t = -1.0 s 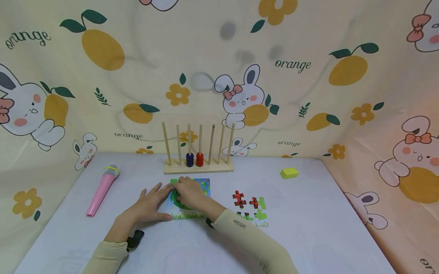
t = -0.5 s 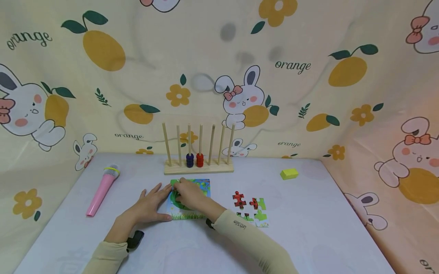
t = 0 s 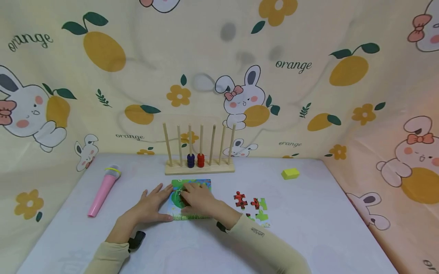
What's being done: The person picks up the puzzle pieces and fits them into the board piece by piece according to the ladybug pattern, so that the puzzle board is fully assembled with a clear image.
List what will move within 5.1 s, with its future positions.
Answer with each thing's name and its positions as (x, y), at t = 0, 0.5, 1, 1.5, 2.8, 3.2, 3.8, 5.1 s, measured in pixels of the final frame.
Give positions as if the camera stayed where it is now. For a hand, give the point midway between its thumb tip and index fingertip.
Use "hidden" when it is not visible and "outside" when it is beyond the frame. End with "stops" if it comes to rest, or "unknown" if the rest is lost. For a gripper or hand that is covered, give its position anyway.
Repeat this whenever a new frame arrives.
red ladybug body puzzle piece: (240, 199) (240, 199) (240, 199) (240, 199) (240, 199) (239, 199) (240, 197) (222, 191)
right hand: (184, 202) (183, 213) (182, 213) (184, 214) (243, 194) (242, 197) (243, 198) (225, 185)

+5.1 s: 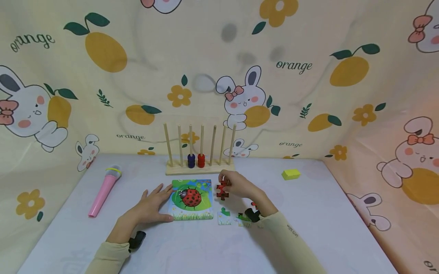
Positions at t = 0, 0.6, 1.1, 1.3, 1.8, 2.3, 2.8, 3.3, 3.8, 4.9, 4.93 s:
red ladybug body puzzle piece: (222, 191) (196, 191) (190, 195) stops
right hand: (225, 185) (200, 192) (193, 196) (192, 198) (191, 199) (191, 199) (192, 199) (193, 198) (189, 211) stops

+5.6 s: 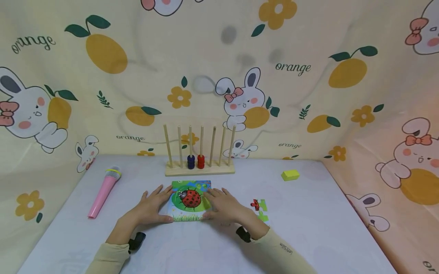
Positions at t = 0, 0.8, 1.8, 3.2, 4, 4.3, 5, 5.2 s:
red and green puzzle piece: (259, 205) (257, 205) (258, 204) (258, 202) (253, 199) (236, 195) (203, 193) (201, 195)
right hand: (208, 203) (260, 201) (265, 203) (263, 202) (255, 200) (239, 197) (207, 197) (205, 198)

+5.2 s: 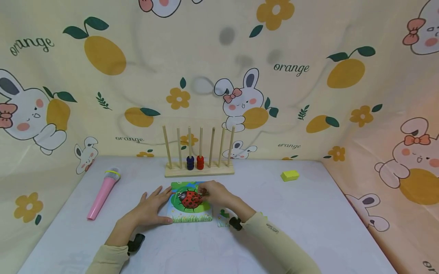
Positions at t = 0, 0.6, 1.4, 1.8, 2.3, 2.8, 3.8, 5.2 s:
right hand: (204, 199) (202, 200) (202, 198) (202, 200) (202, 200) (201, 201) (201, 201) (201, 216)

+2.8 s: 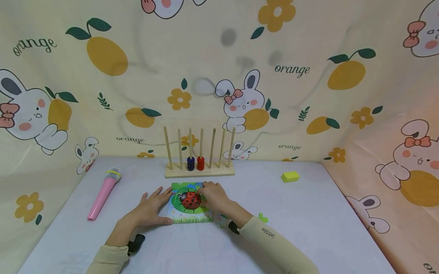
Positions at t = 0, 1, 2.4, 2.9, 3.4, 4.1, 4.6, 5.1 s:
right hand: (202, 202) (201, 201) (202, 217) unknown

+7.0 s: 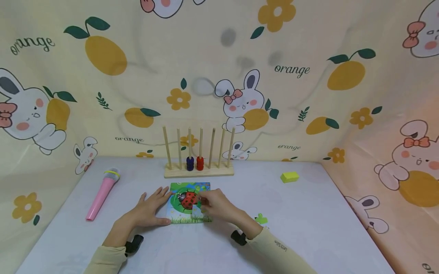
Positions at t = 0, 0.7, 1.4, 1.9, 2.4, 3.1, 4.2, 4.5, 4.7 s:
white and green corner puzzle piece: (198, 208) (177, 208) (176, 212) (176, 213) (176, 214) stops
right hand: (203, 206) (182, 203) (179, 205) (179, 208) (180, 209) (180, 210) (180, 211) (179, 226) (179, 228)

